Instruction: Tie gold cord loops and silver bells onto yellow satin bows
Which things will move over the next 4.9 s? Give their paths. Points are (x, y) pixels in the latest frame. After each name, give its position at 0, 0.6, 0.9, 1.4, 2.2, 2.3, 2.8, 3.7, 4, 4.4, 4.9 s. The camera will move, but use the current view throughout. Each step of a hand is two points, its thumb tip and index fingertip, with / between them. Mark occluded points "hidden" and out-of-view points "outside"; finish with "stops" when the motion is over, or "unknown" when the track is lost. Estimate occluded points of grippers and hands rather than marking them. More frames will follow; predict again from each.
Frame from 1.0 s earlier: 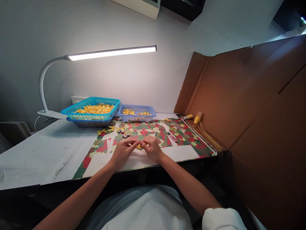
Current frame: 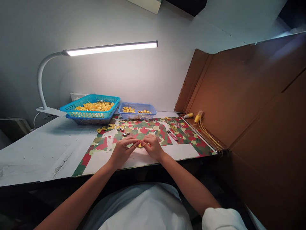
yellow satin bow with gold cord and silver bell: (140, 145) (140, 146) (140, 144) (142, 145) (141, 145) (141, 145) (140, 145) (143, 144) (142, 143) (147, 130) (148, 131)
left hand: (141, 143)/(142, 143) (141, 143)/(143, 144) (141, 144)/(141, 142) (141, 145)/(141, 145) (140, 144)/(140, 147) (140, 144)/(140, 147) (140, 145)/(139, 145) (140, 146)/(140, 146) (139, 145)/(138, 144) (148, 128)/(145, 130) (149, 132)/(146, 133)
right hand: (140, 141)/(143, 148) (140, 143)/(142, 148) (140, 142)/(143, 148) (141, 143)/(143, 150) (142, 144)/(142, 146) (142, 144)/(143, 146) (143, 143)/(144, 145) (146, 143)/(147, 144) (145, 141)/(148, 143) (148, 129)/(149, 132) (149, 132)/(151, 134)

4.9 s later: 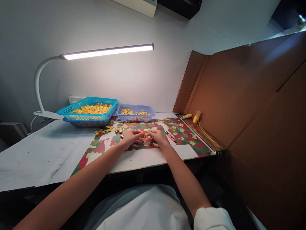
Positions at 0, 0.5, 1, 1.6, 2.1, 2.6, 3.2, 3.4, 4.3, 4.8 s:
yellow satin bow with gold cord and silver bell: (146, 133) (145, 135) (145, 135) (144, 134) (144, 135) (144, 136) (144, 137) (143, 136) (138, 128) (134, 123)
left hand: (147, 133)/(144, 135) (146, 136)/(145, 136) (146, 136)/(144, 136) (145, 136)/(143, 137) (145, 136)/(141, 138) (145, 137)/(141, 139) (143, 138)/(141, 139) (142, 138)/(141, 139) (137, 129)/(136, 130) (135, 123)/(131, 123)
right hand: (147, 133)/(149, 136) (146, 134)/(149, 138) (144, 134)/(146, 137) (146, 134)/(142, 133) (146, 134)/(145, 136) (146, 134)/(145, 135) (147, 134)/(145, 135) (146, 135)/(145, 137) (163, 139)/(167, 146) (173, 137)/(177, 144)

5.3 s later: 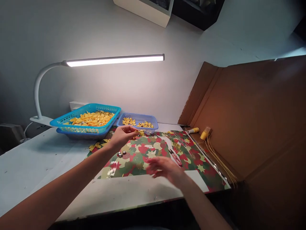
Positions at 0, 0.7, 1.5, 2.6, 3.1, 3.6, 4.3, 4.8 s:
yellow satin bow with gold cord and silver bell: (142, 133) (149, 115) (147, 121) (144, 128) (147, 129) (148, 132) (146, 123) (145, 123)
left hand: (142, 135)/(137, 133) (148, 115)/(144, 116) (147, 120)/(142, 123) (144, 124)/(140, 127) (146, 125)/(143, 126) (147, 127)/(144, 128) (146, 124)/(143, 124) (145, 121)/(142, 122)
right hand: (156, 156)/(150, 161) (154, 113)/(152, 115) (149, 124)/(146, 126) (145, 127)/(143, 131) (151, 123)/(150, 126) (175, 115)/(173, 115) (163, 116)/(162, 117) (150, 126)/(149, 128)

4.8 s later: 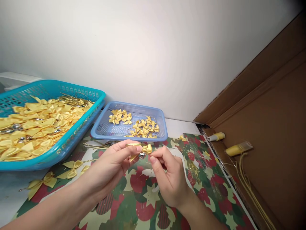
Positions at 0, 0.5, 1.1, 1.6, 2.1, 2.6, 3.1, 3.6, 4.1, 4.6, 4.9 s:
left hand: (144, 148)/(138, 148) (145, 148)/(138, 149) (145, 152)/(140, 152) (145, 150)/(139, 152) (146, 152)/(139, 155) (146, 151)/(139, 153) (147, 151)/(138, 154) (148, 153)/(142, 150) (148, 152)/(141, 151) (146, 152)/(141, 151) (148, 154)/(143, 152)

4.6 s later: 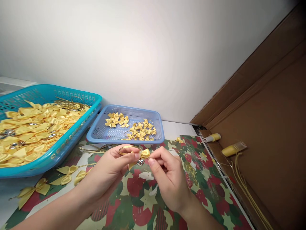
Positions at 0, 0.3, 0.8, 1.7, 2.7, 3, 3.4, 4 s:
left hand: (142, 154)/(137, 154) (144, 156)/(139, 155) (143, 155)/(139, 151) (140, 149)/(135, 146) (142, 152)/(136, 149) (140, 156)/(137, 154) (139, 159)/(141, 159) (144, 150)/(138, 149)
right hand: (151, 160)/(151, 169) (153, 161)/(152, 171) (149, 159)/(150, 168) (147, 156)/(145, 157) (150, 156)/(149, 155) (148, 163)/(144, 164) (151, 155)/(144, 156) (153, 151)/(147, 154)

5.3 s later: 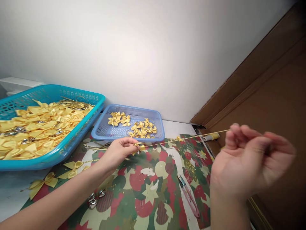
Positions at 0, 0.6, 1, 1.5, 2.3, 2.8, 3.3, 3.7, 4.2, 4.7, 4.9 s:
yellow satin bow with gold cord and silver bell: (140, 148) (143, 151) (147, 151) (145, 150) (146, 151) (147, 150) (148, 150) (147, 149) stops
left hand: (141, 148)/(138, 146) (146, 151)/(144, 149) (147, 150)/(147, 151) (147, 150)/(146, 149) (146, 153)/(145, 151) (148, 152)/(146, 152) (150, 153)/(147, 151) (148, 147)/(144, 152) (148, 147)/(144, 151) (149, 149)/(145, 152) (149, 150)/(145, 152)
right hand: (258, 135)/(265, 134) (273, 136)/(282, 133) (200, 144)/(198, 140) (150, 155)/(147, 151) (150, 157)/(151, 164) (149, 157)/(150, 165) (150, 156)/(152, 165) (149, 155)/(149, 163) stops

